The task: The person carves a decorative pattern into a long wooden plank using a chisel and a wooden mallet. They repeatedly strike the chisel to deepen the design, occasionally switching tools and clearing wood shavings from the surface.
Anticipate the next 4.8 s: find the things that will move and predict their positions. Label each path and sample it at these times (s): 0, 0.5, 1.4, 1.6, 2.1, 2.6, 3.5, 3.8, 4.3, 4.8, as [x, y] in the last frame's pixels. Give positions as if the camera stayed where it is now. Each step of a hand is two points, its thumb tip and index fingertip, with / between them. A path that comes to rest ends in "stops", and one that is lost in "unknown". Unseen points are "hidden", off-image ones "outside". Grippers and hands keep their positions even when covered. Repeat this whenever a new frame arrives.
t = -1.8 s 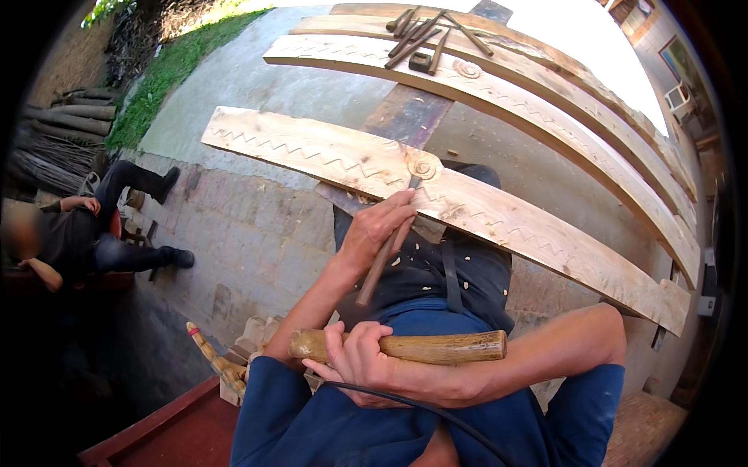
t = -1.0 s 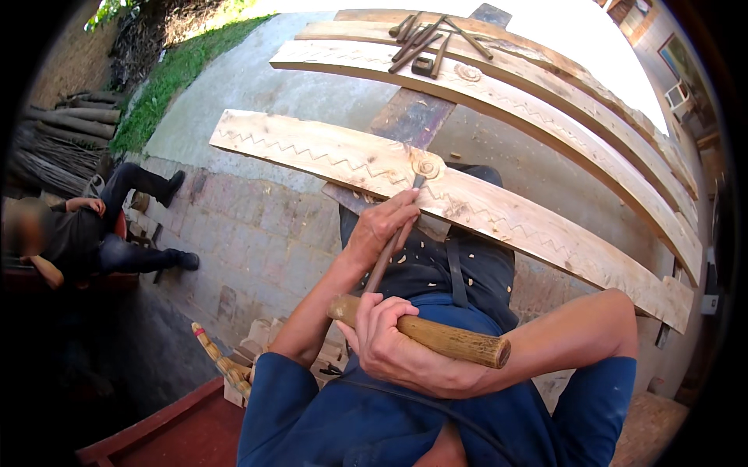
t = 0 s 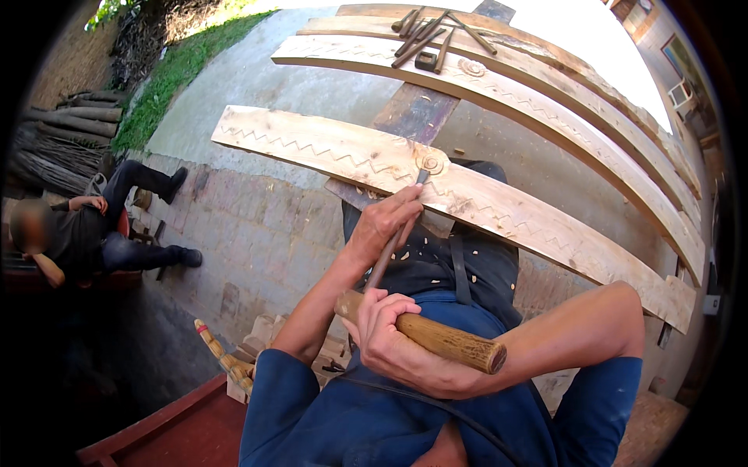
long chisel with dark brown handle: [394, 237] [398, 235] [360, 219] [340, 212] [421, 195] [426, 214] [389, 182] [378, 173] [369, 152] [368, 153]
wooden club mallet: [417, 330] [408, 343] [417, 332] [433, 317] [511, 259] [546, 188] [541, 185] hidden hidden hidden
left hand: [413, 216]/[416, 210] [417, 213]/[421, 206] [392, 200]/[386, 189] [373, 187]/[374, 182] [420, 194]/[419, 163] [426, 212]/[426, 179] [467, 246]/[462, 237] [387, 170]/[378, 160] [375, 154]/[368, 143] [372, 153]/[367, 145]
right hand: [384, 320]/[377, 296] [373, 335]/[385, 317] [373, 341]/[344, 318] [396, 331]/[355, 316] [526, 285]/[503, 238] [520, 201]/[518, 182] [539, 208]/[551, 190] [551, 224]/[571, 196] [521, 216]/[535, 184] [462, 213]/[476, 174]

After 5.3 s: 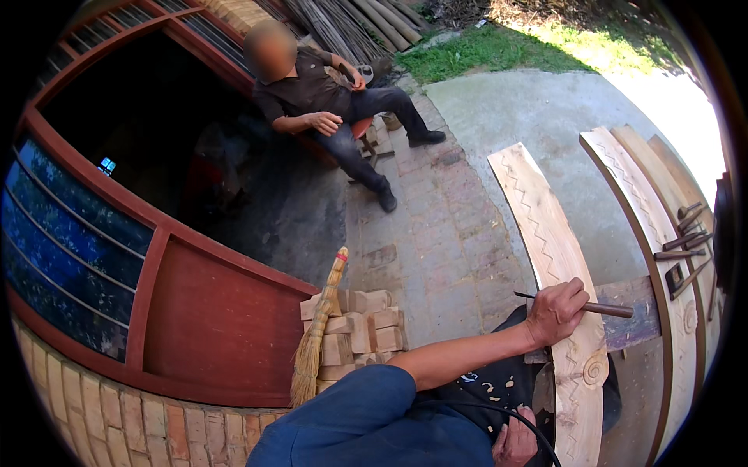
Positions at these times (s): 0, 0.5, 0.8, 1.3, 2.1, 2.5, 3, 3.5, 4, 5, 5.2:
long chisel with dark brown handle: [574, 305] [573, 305] [574, 306] [575, 305] [577, 301] [645, 239] [694, 231] [687, 245] [537, 309] [531, 328] [532, 328]
wooden club mallet: hidden hidden hidden hidden outside [585, 465] [572, 460] [578, 461] [578, 461] [586, 447] [586, 447]
left hand: [577, 308]/[580, 300] [576, 308]/[578, 302] [576, 309]/[579, 301] [576, 310]/[578, 303] [576, 304]/[579, 292] [653, 259]/[648, 251] [698, 244]/[695, 243] [684, 265]/[683, 260] [559, 310]/[558, 308] [556, 338]/[553, 333] [556, 338]/[553, 332]
right hand: [507, 424]/[518, 411] [530, 437]/[541, 423] [529, 451]/[546, 438] outside outside outside/[602, 442] [562, 459]/[590, 437] [569, 461]/[591, 442] [579, 454]/[596, 441] [587, 434]/[597, 428] [588, 433]/[597, 427]

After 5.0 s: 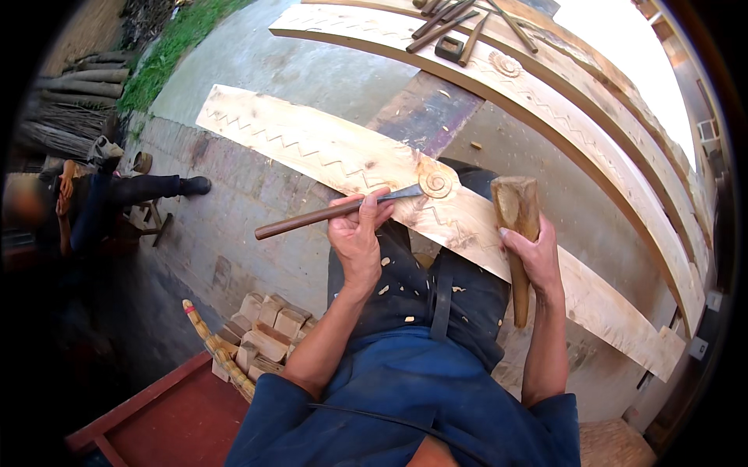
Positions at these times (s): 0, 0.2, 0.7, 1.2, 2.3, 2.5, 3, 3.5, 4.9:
long chisel with dark brown handle: [339, 211] [339, 210] [341, 211] [314, 225] [297, 236] hidden hidden hidden [401, 280]
wooden club mallet: [518, 239] [517, 239] [480, 171] [276, 144] [251, 172] [245, 168] [254, 171] [264, 177] [485, 312]
left hand: [369, 195]/[365, 194] [370, 195]/[365, 194] [378, 195]/[370, 195] [384, 207]/[371, 198] [408, 221]/[383, 205] [411, 226]/[386, 209] [414, 229]/[391, 212] [419, 236]/[399, 213] [429, 252]/[426, 232]
right hand: [503, 231]/[508, 217] [502, 231]/[508, 217] [474, 194]/[466, 136] [245, 207]/[231, 203] [257, 219]/[248, 224] [261, 204]/[256, 209] [252, 223]/[248, 226] [277, 226]/[271, 225] [502, 293]/[474, 291]

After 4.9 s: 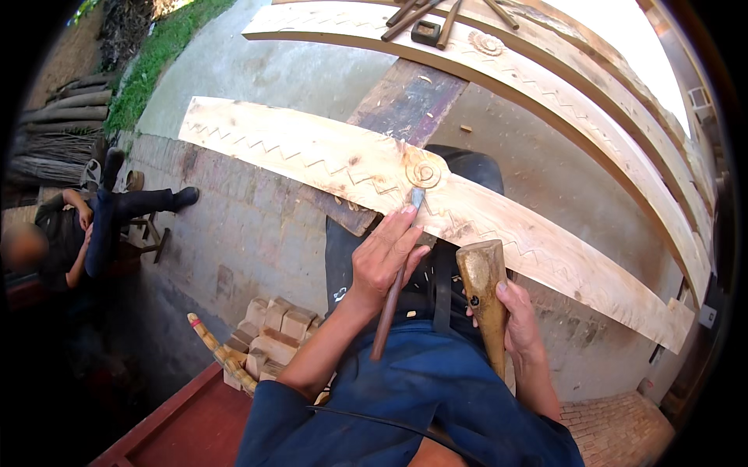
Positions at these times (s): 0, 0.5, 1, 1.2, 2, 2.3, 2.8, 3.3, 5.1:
long chisel with dark brown handle: [397, 276] [398, 270] [395, 265] [397, 267] [397, 267] [395, 267] [397, 264] [401, 263] [373, 267]
wooden club mallet: [487, 301] [475, 332] [464, 343] [453, 362] [446, 371] [445, 373] [445, 371] [445, 373] [452, 347]
left hand: [424, 244]/[419, 225] [421, 234]/[419, 221] [413, 226]/[419, 216] [411, 224]/[417, 216] [412, 225]/[417, 217] [411, 223]/[417, 216] [413, 224]/[418, 215] [413, 222]/[421, 214] [404, 228]/[396, 216]
right hand: [503, 280]/[475, 280] [473, 318]/[460, 298] [445, 342]/[420, 339] [419, 372]/[375, 387] [401, 384]/[357, 373] [401, 389]/[360, 375] [399, 389]/[358, 376] [401, 388]/[363, 371] [444, 349]/[400, 344]

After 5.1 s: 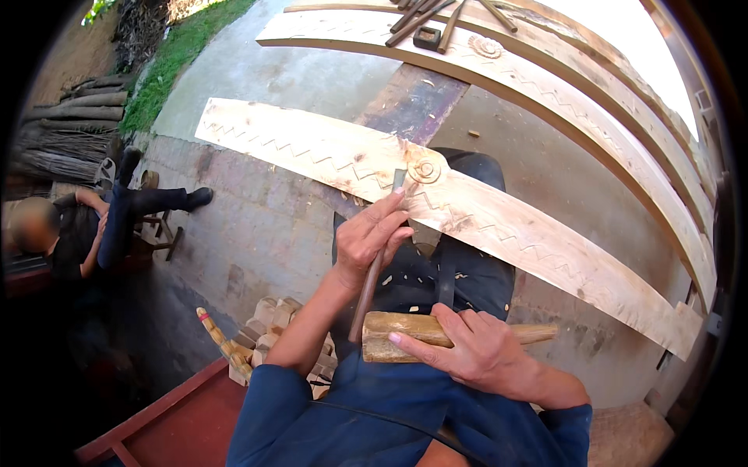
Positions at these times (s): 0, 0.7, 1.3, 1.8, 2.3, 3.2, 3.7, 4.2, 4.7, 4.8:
long chisel with dark brown handle: [376, 257] [378, 247] [421, 189] [390, 157] [499, 235] [505, 233] [501, 231] [500, 230] [503, 226] [500, 238]
wooden club mallet: [450, 336] [431, 341] [532, 270] [568, 284] [576, 311] [571, 316] [568, 322] [567, 317] [569, 307] [574, 303]
left hand: [407, 220]/[399, 209] [411, 206]/[405, 194] [408, 185]/[426, 169] [409, 156]/[394, 141] [524, 262]/[503, 238] [531, 244]/[504, 231] [532, 240]/[506, 234] [531, 236]/[504, 232] [535, 236]/[504, 228] [536, 248]/[503, 236]
right hand: [443, 339]/[398, 329] [412, 353]/[357, 361] [514, 295]/[549, 240] [587, 287]/[563, 256] [603, 291]/[588, 280] [554, 305]/[558, 303] [546, 307]/[552, 304] [550, 305]/[559, 303] [551, 298]/[559, 295] [554, 296]/[562, 293]

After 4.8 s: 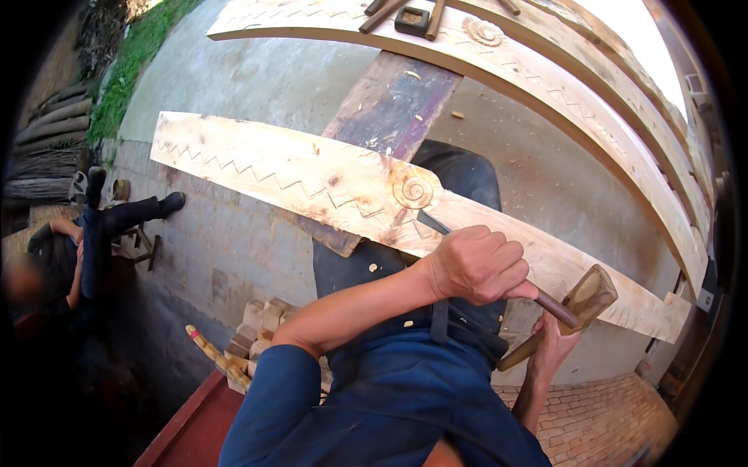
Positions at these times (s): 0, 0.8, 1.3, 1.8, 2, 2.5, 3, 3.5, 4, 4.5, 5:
long chisel with dark brown handle: [498, 269] [520, 222] [522, 212] [521, 199] [518, 197] [513, 202] [511, 209] [504, 251] [479, 283] [435, 295] [439, 282]
wooden club mallet: [567, 315] [572, 303] [575, 299] [625, 236] [622, 237] [610, 257] [605, 263] [584, 274] [577, 275] [527, 310] [515, 334]
left hand: [536, 281]/[501, 268] [550, 223]/[524, 221] [552, 202]/[525, 209] [547, 180]/[524, 195] [545, 179]/[522, 195] [541, 184]/[521, 199] [539, 196]/[518, 207] [537, 262]/[506, 254] [510, 283]/[499, 266] [453, 275]/[454, 250] [454, 261]/[457, 234]
right hand: [548, 307]/[555, 304] [552, 295]/[562, 290] [561, 289]/[572, 282] [602, 230]/[606, 227] [599, 233]/[602, 232] [586, 253]/[592, 249] [580, 260]/[586, 257] [567, 264]/[570, 267] [572, 267]/[572, 263] [506, 318]/[536, 292] [483, 341]/[530, 319]

